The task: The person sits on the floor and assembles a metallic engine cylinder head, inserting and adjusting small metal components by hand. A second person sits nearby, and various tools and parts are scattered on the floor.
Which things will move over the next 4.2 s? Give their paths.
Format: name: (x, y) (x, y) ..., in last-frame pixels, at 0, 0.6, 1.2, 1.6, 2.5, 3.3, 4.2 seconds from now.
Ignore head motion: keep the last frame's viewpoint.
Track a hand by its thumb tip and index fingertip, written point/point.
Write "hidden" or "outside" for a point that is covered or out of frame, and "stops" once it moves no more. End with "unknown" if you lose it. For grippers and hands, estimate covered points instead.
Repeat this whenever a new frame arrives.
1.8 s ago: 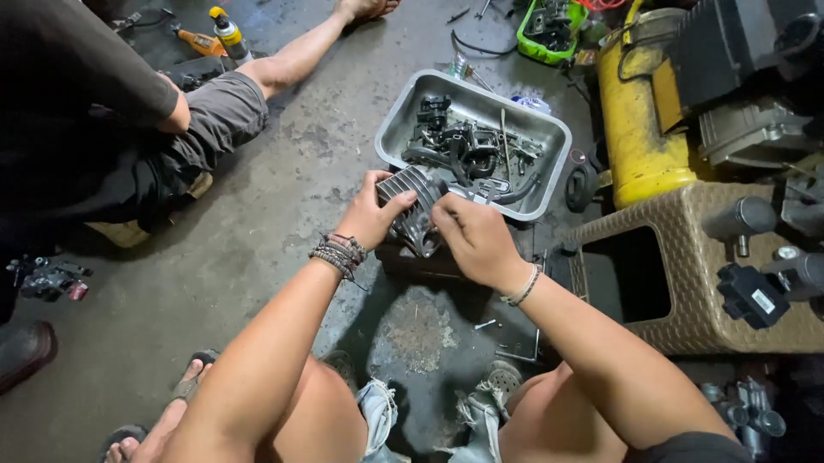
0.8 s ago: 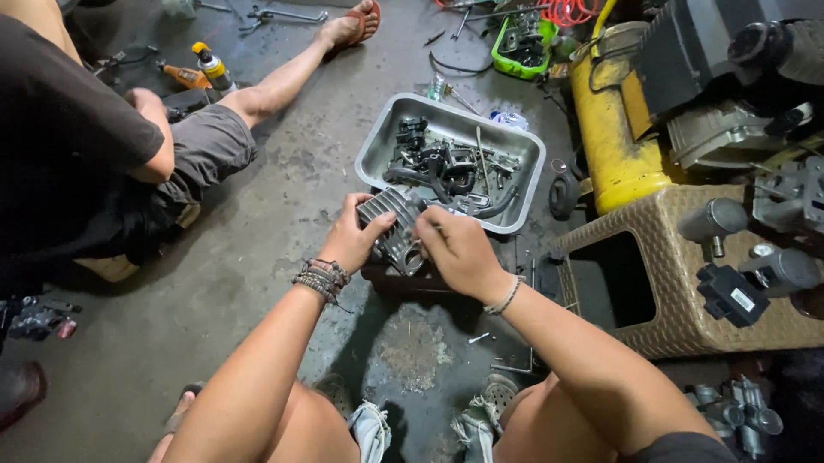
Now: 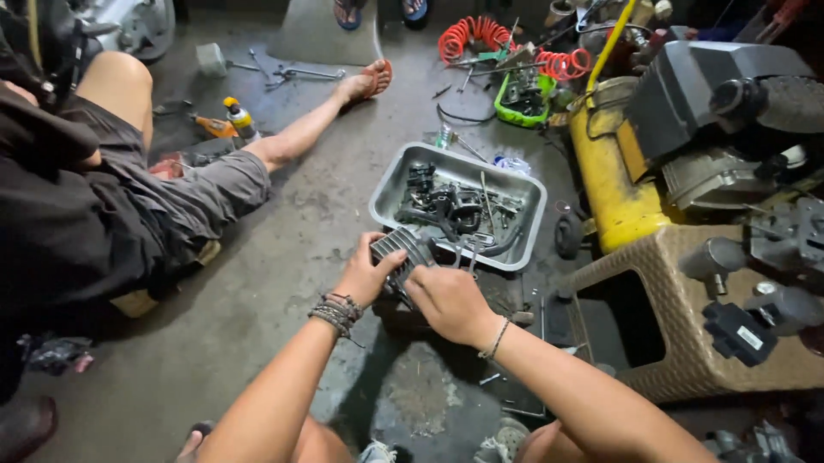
small gray sandpaper piece: (426, 241) (424, 246) (424, 243) (427, 242) (429, 239) (464, 272) (442, 259)
left hand: (406, 251)/(385, 237) (406, 253)/(383, 240) (405, 252)/(383, 239) (404, 254)/(382, 239) (404, 248)/(383, 238) (415, 265)/(380, 242) (420, 267)/(381, 242)
right hand: (410, 283)/(416, 290) (408, 281)/(411, 288) (419, 272)/(417, 277) (440, 249)/(433, 260) (439, 242)/(433, 252) (470, 284)/(466, 283) (452, 263)/(446, 258)

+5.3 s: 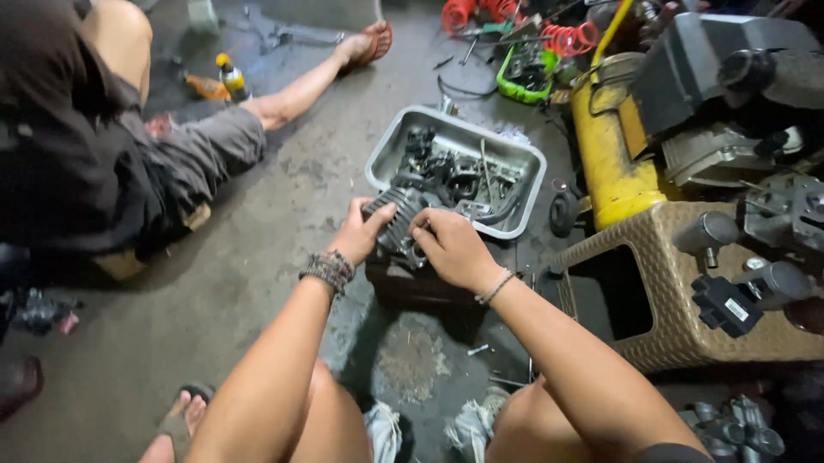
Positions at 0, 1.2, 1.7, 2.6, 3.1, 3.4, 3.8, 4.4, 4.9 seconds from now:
finned metal cylinder head: (398, 224) (402, 225) (402, 229) (407, 228) (397, 233) (393, 234) (399, 231) (409, 232) (414, 244)
small gray sandpaper piece: hidden (429, 204) (423, 207) (455, 205) (465, 207) (453, 215) (446, 217) (435, 221) (452, 229)
left hand: (399, 204)/(376, 205) (402, 208)/(379, 203) (404, 210)/(383, 196) (418, 236)/(381, 200) (396, 221)/(373, 218) (383, 218)/(365, 213) (420, 277)/(390, 196) (418, 245)/(394, 205) (417, 263)/(405, 211)
right hand: (416, 233)/(414, 233) (436, 215)/(427, 217) (429, 218)/(424, 217) (463, 201)/(455, 200) (473, 205)/(464, 205) (461, 216)/(455, 213) (454, 227)/(453, 227) (447, 217)/(435, 218) (451, 230)/(456, 241)

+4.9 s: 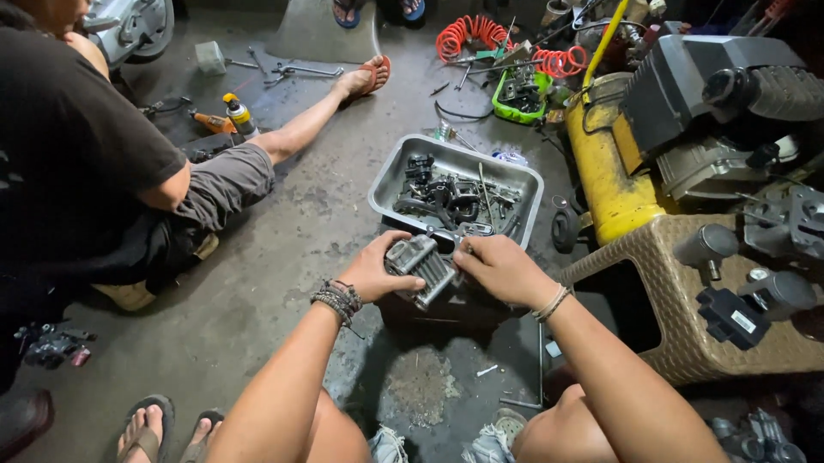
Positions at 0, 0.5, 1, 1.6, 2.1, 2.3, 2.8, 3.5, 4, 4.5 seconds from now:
small gray sandpaper piece: (457, 252) (453, 254) (449, 256) (438, 245) (440, 241) hidden hidden hidden hidden hidden
right hand: (457, 253)/(461, 264) (443, 259)/(436, 257) (455, 264)/(449, 255) (448, 256)/(442, 250) (453, 251)/(447, 248) (458, 270)/(460, 267) (459, 270)/(462, 266) (467, 285)/(465, 276) (461, 262)/(457, 255) (479, 279)/(481, 274)

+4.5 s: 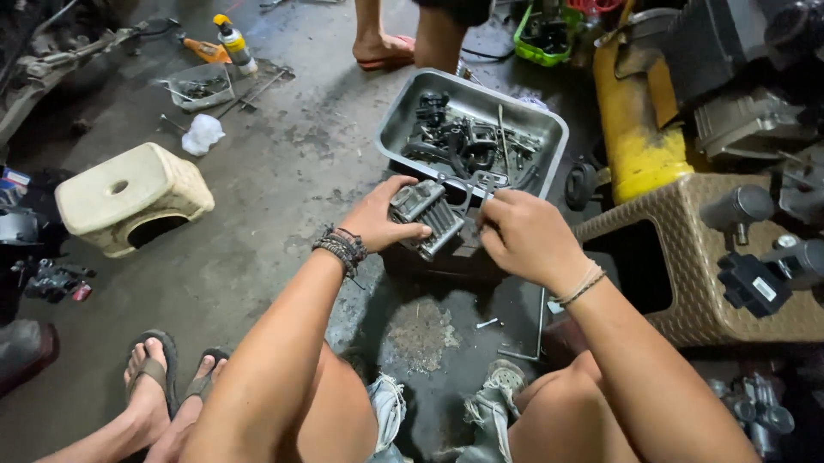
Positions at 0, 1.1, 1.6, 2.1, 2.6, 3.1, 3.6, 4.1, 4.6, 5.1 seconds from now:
left hand: (431, 234)/(417, 182) (432, 240)/(421, 182) (428, 239)/(416, 181) (430, 236)/(417, 180) (428, 244)/(421, 183) (427, 240)/(417, 182) (425, 235)/(412, 180) (426, 247)/(419, 184) (424, 250)/(423, 184) (421, 239)/(412, 181)
right hand: (487, 231)/(490, 225) (464, 245)/(464, 240) (477, 215)/(472, 209) (484, 242)/(488, 239) (463, 243)/(465, 239) (458, 217)/(452, 211) (483, 227)/(487, 226) (470, 246)/(478, 244) (453, 235)/(449, 230) (462, 218)/(456, 209)

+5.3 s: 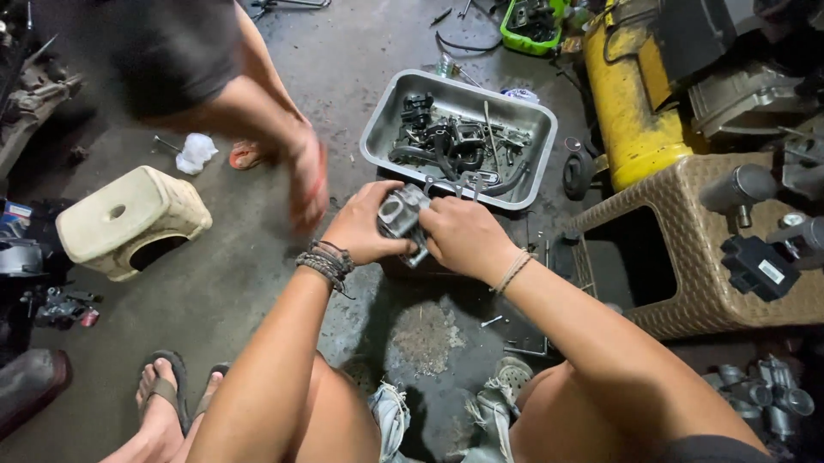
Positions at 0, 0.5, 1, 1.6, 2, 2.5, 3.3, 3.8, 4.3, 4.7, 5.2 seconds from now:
left hand: (414, 248)/(403, 183) (413, 238)/(395, 180) (409, 233)/(392, 178) (410, 238)/(396, 180) (410, 239)/(397, 180) (413, 242)/(398, 180) (411, 239)/(397, 178) (409, 240)/(396, 179) (405, 227)/(389, 176) (412, 250)/(403, 183) (408, 241)/(397, 178)
right hand: (433, 235)/(431, 229) (457, 216)/(453, 208) (465, 237)/(473, 233) (461, 249)/(467, 244) (443, 214)/(439, 208) (457, 248)/(461, 244) (465, 231)/(455, 226) (444, 232)/(446, 231) (432, 223)/(427, 217) (435, 245)/(446, 242) (441, 227)/(429, 217)

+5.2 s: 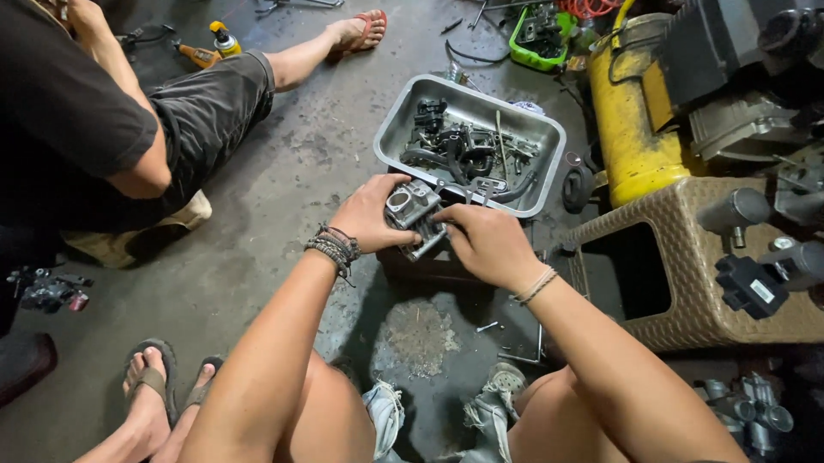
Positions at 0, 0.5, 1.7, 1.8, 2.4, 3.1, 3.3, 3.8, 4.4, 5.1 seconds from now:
small gray sandpaper piece: hidden hidden hidden hidden (462, 243) (457, 229) (455, 226) hidden hidden (457, 232)
left hand: (419, 242)/(410, 179) (418, 239)/(408, 177) (416, 233)/(405, 173) (419, 236)/(407, 174) (417, 236)/(405, 173) (415, 231)/(403, 171) (412, 226)/(400, 171) (419, 250)/(413, 183) (416, 233)/(404, 177) (417, 240)/(407, 180)
right hand: (453, 229)/(441, 219) (455, 251)/(464, 249) (448, 229)/(435, 220) (447, 240)/(441, 238) (472, 248)/(466, 244) (470, 277)/(473, 274) (469, 232)/(458, 228) (456, 250)/(450, 244) (450, 215)/(433, 206) (471, 234)/(458, 226)

